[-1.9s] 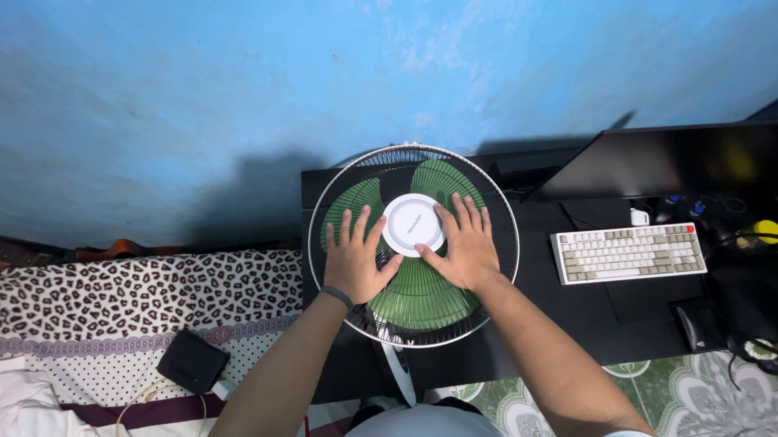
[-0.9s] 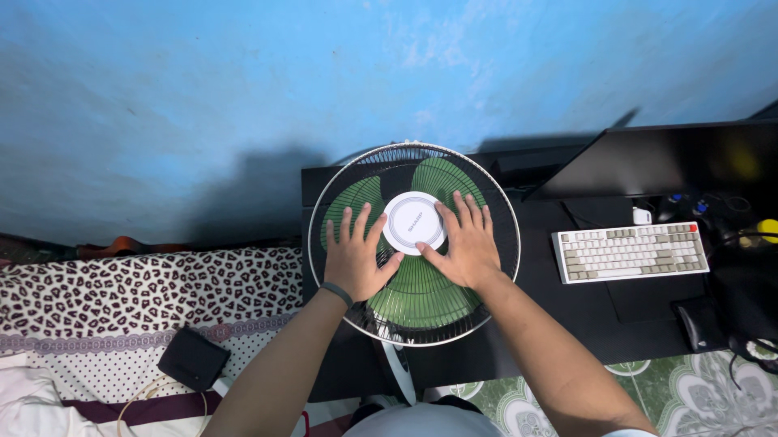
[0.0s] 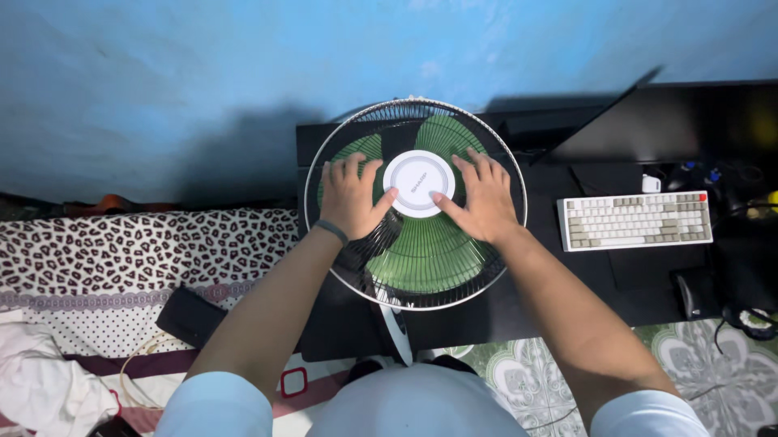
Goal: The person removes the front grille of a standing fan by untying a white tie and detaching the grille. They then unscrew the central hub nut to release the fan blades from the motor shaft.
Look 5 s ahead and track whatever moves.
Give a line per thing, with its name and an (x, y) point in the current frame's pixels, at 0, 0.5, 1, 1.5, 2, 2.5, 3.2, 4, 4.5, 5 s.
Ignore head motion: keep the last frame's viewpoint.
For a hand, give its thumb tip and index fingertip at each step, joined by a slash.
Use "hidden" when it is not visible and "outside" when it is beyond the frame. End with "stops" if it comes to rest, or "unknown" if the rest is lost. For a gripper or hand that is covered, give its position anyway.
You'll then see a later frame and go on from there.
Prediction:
front fan grille with white rim and badge: (418, 192) (418, 192) (435, 207) (412, 218) (425, 218) (456, 206) (458, 217) (451, 225) (468, 227) (459, 225)
electric fan body with green blades: (413, 211) (413, 211) (422, 216) (399, 220) (410, 215) (441, 194) (450, 173) (447, 179) (464, 186) (456, 187)
left hand: (394, 195)/(376, 164) (385, 155)/(327, 139) (380, 159)/(331, 143) (347, 172)/(299, 145) (358, 155)/(318, 120) (389, 132)/(352, 95) (389, 145)/(381, 68) (439, 153)/(463, 62) (438, 151)/(470, 46) (484, 150)/(525, 28)
right hand: (435, 199)/(458, 157) (439, 210)/(469, 160) (471, 161)/(509, 118) (465, 117)/(496, 108) (492, 135)/(493, 131) (541, 124)/(542, 104) (569, 148)/(603, 80) (569, 181)/(610, 92) (485, 167)/(520, 26) (481, 158)/(528, 58)

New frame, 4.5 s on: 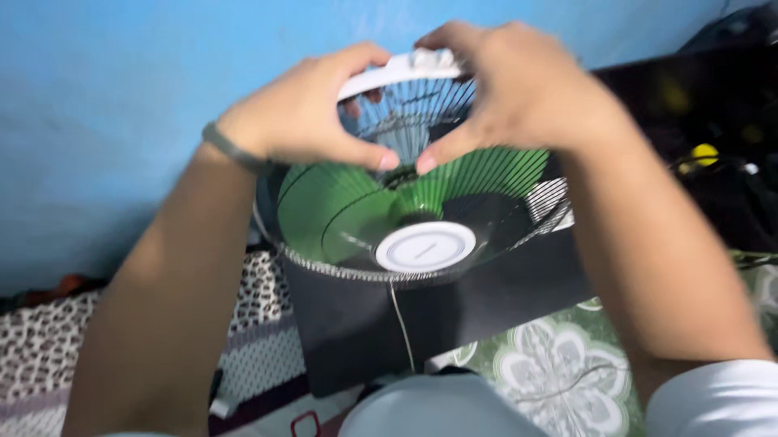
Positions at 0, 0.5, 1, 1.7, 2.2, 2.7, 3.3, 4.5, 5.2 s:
front fan grille with white rim and badge: (425, 228) (417, 228) (417, 228) (416, 233) (418, 234) (410, 234) (420, 233) stops
electric fan body with green blades: (413, 192) (406, 194) (405, 196) (403, 199) (404, 201) (397, 200) (406, 196) stops
left hand: (385, 167)/(394, 74) (422, 156)/(431, 51) (465, 124)/(433, 72) (464, 127)/(419, 71) (420, 63)/(366, 52) (417, 26)/(413, 91) (406, 9)/(402, 102) (421, 42)/(423, 113) (420, 69)/(416, 103)
right hand: (430, 173)/(431, 51) (425, 166)/(445, 76) (423, 173)/(460, 98) (417, 176)/(475, 113) (421, 173)/(443, 80) (414, 167)/(451, 67) (421, 164)/(450, 68) (420, 166)/(446, 69) (418, 96)/(448, 70)

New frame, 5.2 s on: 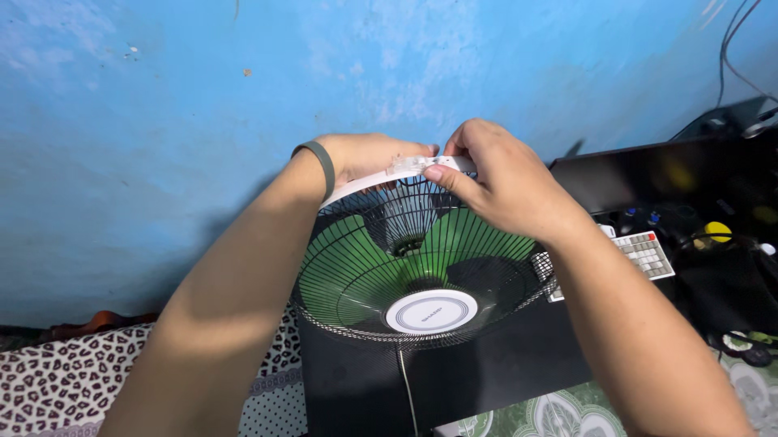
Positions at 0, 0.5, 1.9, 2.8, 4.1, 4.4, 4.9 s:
left hand: (433, 151)/(429, 177) (417, 164)/(415, 178) (407, 165)/(403, 178) (410, 166)/(398, 175) (425, 157)/(416, 182) (411, 175)/(416, 181) (413, 175)/(406, 179)
right hand: (430, 174)/(455, 154) (423, 187)/(449, 167) (424, 178)/(438, 165) (427, 186)/(438, 169) (425, 180)/(451, 163) (424, 192)/(435, 171) (419, 196)/(433, 175)

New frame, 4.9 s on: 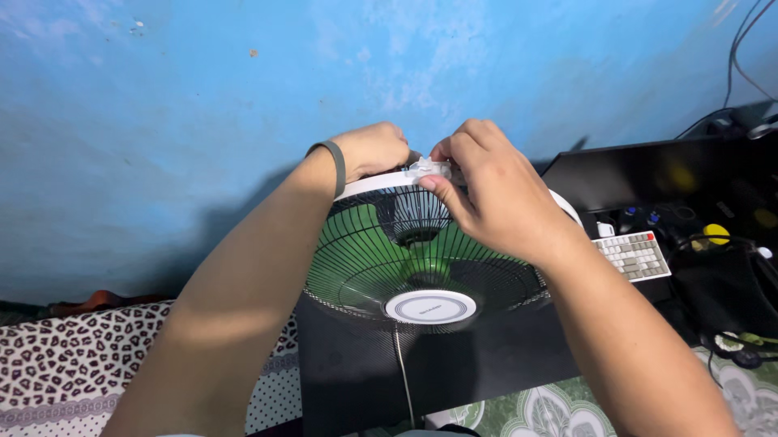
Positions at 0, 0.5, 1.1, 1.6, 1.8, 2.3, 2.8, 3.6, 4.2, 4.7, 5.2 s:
front fan grille with white rim and badge: (430, 288) (430, 289) (413, 278) (413, 288) (412, 289) (417, 297) (432, 321) (440, 324) (428, 307) (426, 316) (427, 315)
electric fan body with green blades: (422, 249) (423, 249) (415, 241) (416, 250) (415, 251) (422, 258) (428, 280) (430, 287) (419, 280) (414, 293) (416, 292)
left hand: (419, 160)/(411, 164) (422, 163)/(412, 166) (428, 161)/(413, 170) (429, 188)/(423, 186) (429, 187)/(423, 190) (428, 189)/(425, 193) (432, 238)/(438, 165) (430, 201)/(424, 177) (424, 209)/(401, 161) (435, 221)/(390, 187) (433, 222)/(389, 192)
right hand: (426, 181)/(442, 159) (434, 189)/(448, 165) (424, 220)/(455, 189) (408, 236)/(450, 208) (408, 233)/(451, 208) (418, 224)/(467, 205) (437, 175)/(468, 167) (422, 156)/(449, 174) (412, 158)/(437, 173) (404, 185)/(436, 180) (425, 182)/(442, 190)

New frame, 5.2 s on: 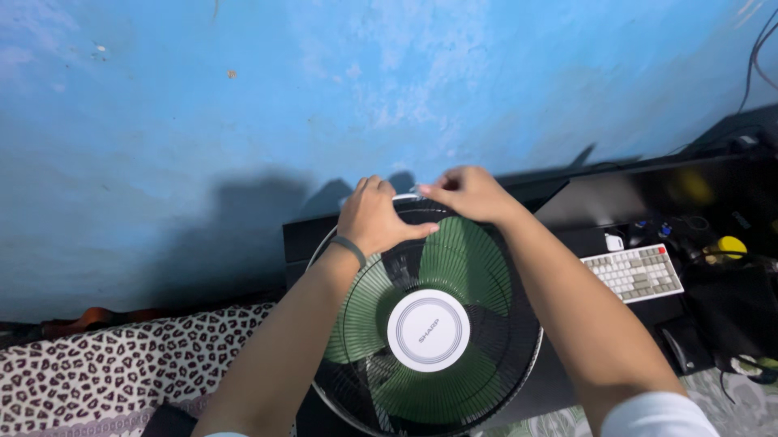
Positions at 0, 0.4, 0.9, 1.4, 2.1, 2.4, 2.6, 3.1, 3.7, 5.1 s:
front fan grille with white rim and badge: (428, 328) (428, 331) (420, 348) (416, 343) (415, 339) (415, 342) (417, 344) (419, 345) (415, 312) (413, 306)
electric fan body with green blades: (416, 308) (420, 308) (405, 264) stops
left hand: (433, 232)/(388, 201) (432, 236)/(388, 209) (430, 242)/(394, 226) (400, 216)/(382, 229) (348, 226)/(343, 249) (355, 228)/(348, 249) (355, 227)/(345, 251) (356, 228)/(353, 248) (348, 197)/(341, 212) (283, 300)/(301, 306)
right hand: (425, 190)/(442, 197) (457, 196)/(466, 206) (444, 212)/(454, 230) (434, 212)/(444, 233) (452, 213)/(450, 232) (462, 225)/(462, 241) (465, 225)/(468, 243) (466, 220)/(471, 239) (467, 189)/(467, 209) (459, 180)/(463, 202)

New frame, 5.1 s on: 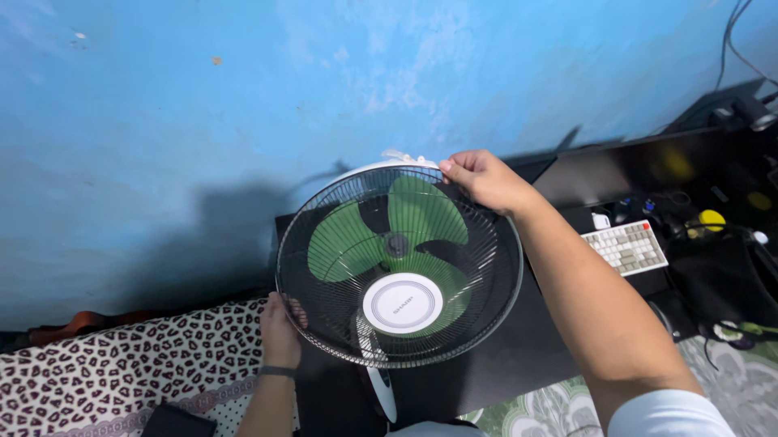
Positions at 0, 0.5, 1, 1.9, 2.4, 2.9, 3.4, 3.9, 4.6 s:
front fan grille with white rim and badge: (402, 293) (404, 283) (408, 291) (392, 301) (397, 303) (391, 296) (399, 253) (400, 228) (413, 187)
left hand: (273, 295)/(291, 300) (271, 286)/(286, 290) (274, 292)/(290, 292) (266, 295)/(282, 307) (263, 305)/(281, 305) (259, 315)/(280, 325) (263, 283)/(281, 286) (294, 306)/(310, 301) (304, 289)/(321, 289)
right hand: (442, 164)/(447, 186) (454, 157)/(454, 174) (465, 172)/(456, 184) (503, 249)/(494, 265) (516, 244)/(509, 268) (519, 241)/(510, 265) (523, 240)/(510, 261) (530, 223)/(516, 247) (524, 223)/(509, 246)

